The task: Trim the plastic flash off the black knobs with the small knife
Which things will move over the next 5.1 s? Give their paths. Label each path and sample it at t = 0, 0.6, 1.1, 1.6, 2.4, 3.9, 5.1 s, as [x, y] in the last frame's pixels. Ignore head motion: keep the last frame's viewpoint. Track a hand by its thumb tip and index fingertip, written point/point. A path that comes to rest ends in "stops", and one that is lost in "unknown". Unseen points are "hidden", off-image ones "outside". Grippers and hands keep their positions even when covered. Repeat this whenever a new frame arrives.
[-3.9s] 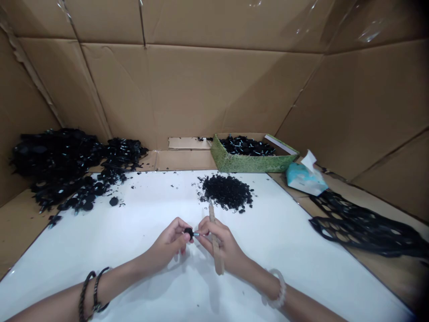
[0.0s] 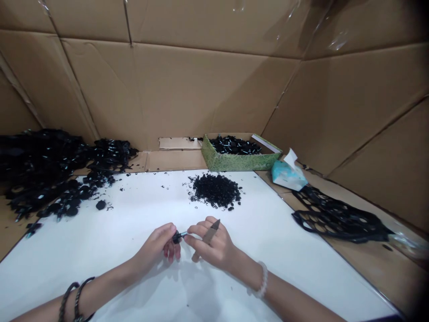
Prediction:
small knife with tape-wrapped handle: [207, 239] [205, 238] [209, 239] [218, 216] hidden [201, 226] [205, 237]
black knob with metal stud: [178, 237] [179, 233] [180, 236] [177, 231] [175, 227] [177, 230] [176, 234]
left hand: [177, 224]/[176, 244] [179, 230]/[178, 234] [182, 238]/[178, 237] [179, 233]/[173, 233] [175, 231]/[171, 230] [178, 230]/[174, 231] [178, 236]/[174, 235]
right hand: [190, 240]/[187, 240] [190, 239]/[191, 246] [191, 238]/[199, 244] [203, 209]/[208, 213] [221, 196]/[224, 197] [184, 236]/[184, 223] [186, 236]/[197, 240]

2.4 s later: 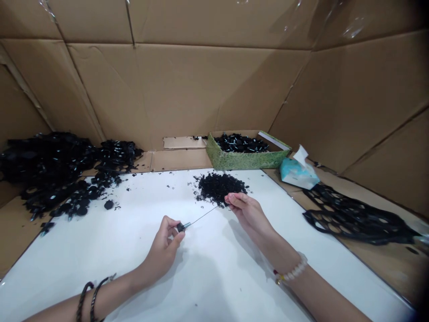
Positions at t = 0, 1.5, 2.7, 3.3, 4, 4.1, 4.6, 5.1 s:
small knife with tape-wrapped handle: hidden [208, 226] [212, 237] [235, 209] [214, 234] [214, 235] [213, 228] [204, 232]
right hand: [228, 195]/[231, 196] [191, 236]/[191, 222] [193, 236]/[204, 240] [218, 211]/[229, 218] [196, 238]/[192, 231] [197, 237]/[188, 229] [202, 225]/[193, 221] [191, 233]/[191, 233]

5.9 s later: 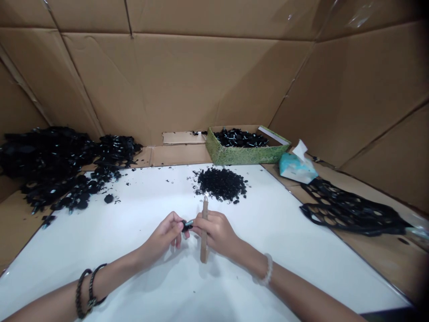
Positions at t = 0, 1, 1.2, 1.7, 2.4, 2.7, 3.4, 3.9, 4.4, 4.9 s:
small knife with tape-wrapped handle: [204, 230] [208, 228] [209, 227] [216, 215] [210, 223] [207, 226] [204, 231] [206, 233] [207, 238] [263, 178]
left hand: [184, 220]/[182, 229] [184, 222]/[181, 225] [184, 223]/[180, 224] [187, 230]/[184, 229] [182, 220]/[183, 220] [182, 222]/[185, 219] [181, 220]/[186, 223] [186, 226]/[184, 231] [182, 229]/[181, 227] [184, 233]/[184, 233]
right hand: [192, 227]/[193, 231] [188, 228]/[196, 229] [191, 227]/[198, 228] [202, 210]/[211, 219] [193, 227]/[200, 225] [190, 232]/[189, 224] [187, 230]/[189, 231] [189, 227]/[197, 233] [192, 232]/[201, 241] [254, 171]/[249, 165]

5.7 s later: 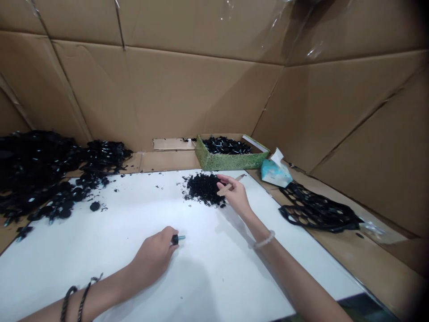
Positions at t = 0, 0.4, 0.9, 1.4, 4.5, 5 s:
small knife with tape-wrapped handle: [229, 186] [198, 235] [218, 242] [281, 160] [206, 227] [204, 234]
black knob with metal stud: [176, 239] [173, 236] [188, 237] hidden hidden hidden
left hand: [174, 243]/[177, 239] [173, 240]/[175, 234] [179, 251]/[173, 225] [179, 250]/[176, 231] unknown
right hand: [217, 183]/[216, 177] [184, 241]/[184, 229] [205, 245]/[200, 245] [255, 154]/[286, 129] [198, 228]/[193, 228] [198, 234]/[191, 237]

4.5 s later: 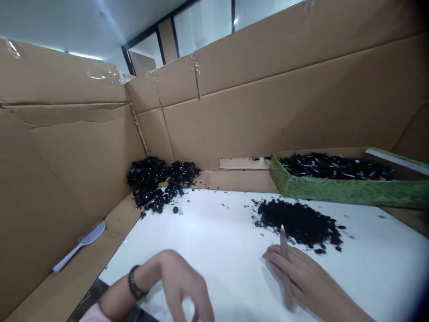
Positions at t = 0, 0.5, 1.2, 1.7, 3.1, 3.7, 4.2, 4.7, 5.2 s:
small knife with tape-wrapped handle: [286, 267] [282, 275] [284, 270] [283, 270] [285, 280] [287, 285] [290, 287] [332, 258] outside
black knob with metal stud: [176, 210] [175, 210] [244, 246] [252, 252] [256, 265] [258, 271] [251, 254] stops
right hand: [273, 264]/[266, 262] [272, 270]/[263, 270] [271, 265]/[263, 261] [263, 262]/[256, 250] [269, 274]/[269, 276] [272, 277]/[272, 279] [272, 277]/[272, 280] [332, 247]/[315, 220] [292, 300]/[280, 300]

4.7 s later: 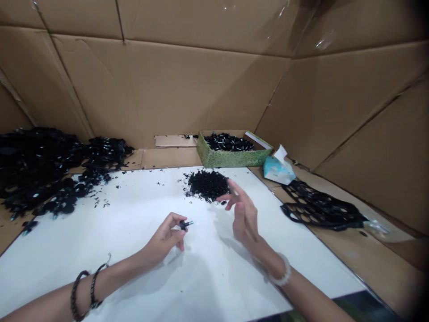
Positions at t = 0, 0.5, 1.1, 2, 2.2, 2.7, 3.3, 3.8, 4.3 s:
small knife with tape-wrapped handle: [235, 207] [222, 264] [219, 266] [212, 268] [209, 269] [206, 270] [209, 269] [212, 232] [213, 260]
left hand: [185, 228]/[186, 222] [183, 225]/[185, 223] [183, 225]/[183, 221] [183, 224]/[177, 226] [182, 224]/[177, 226] [183, 223]/[178, 225] [185, 228]/[181, 230] [187, 232]/[182, 232] [182, 225]/[178, 225]
right hand: [236, 200]/[227, 182] [212, 249]/[204, 254] [208, 247]/[202, 254] [201, 246]/[203, 256] [200, 248]/[201, 257] [198, 249]/[200, 258] [198, 249]/[199, 257] [206, 223]/[199, 218] [201, 245]/[194, 247]

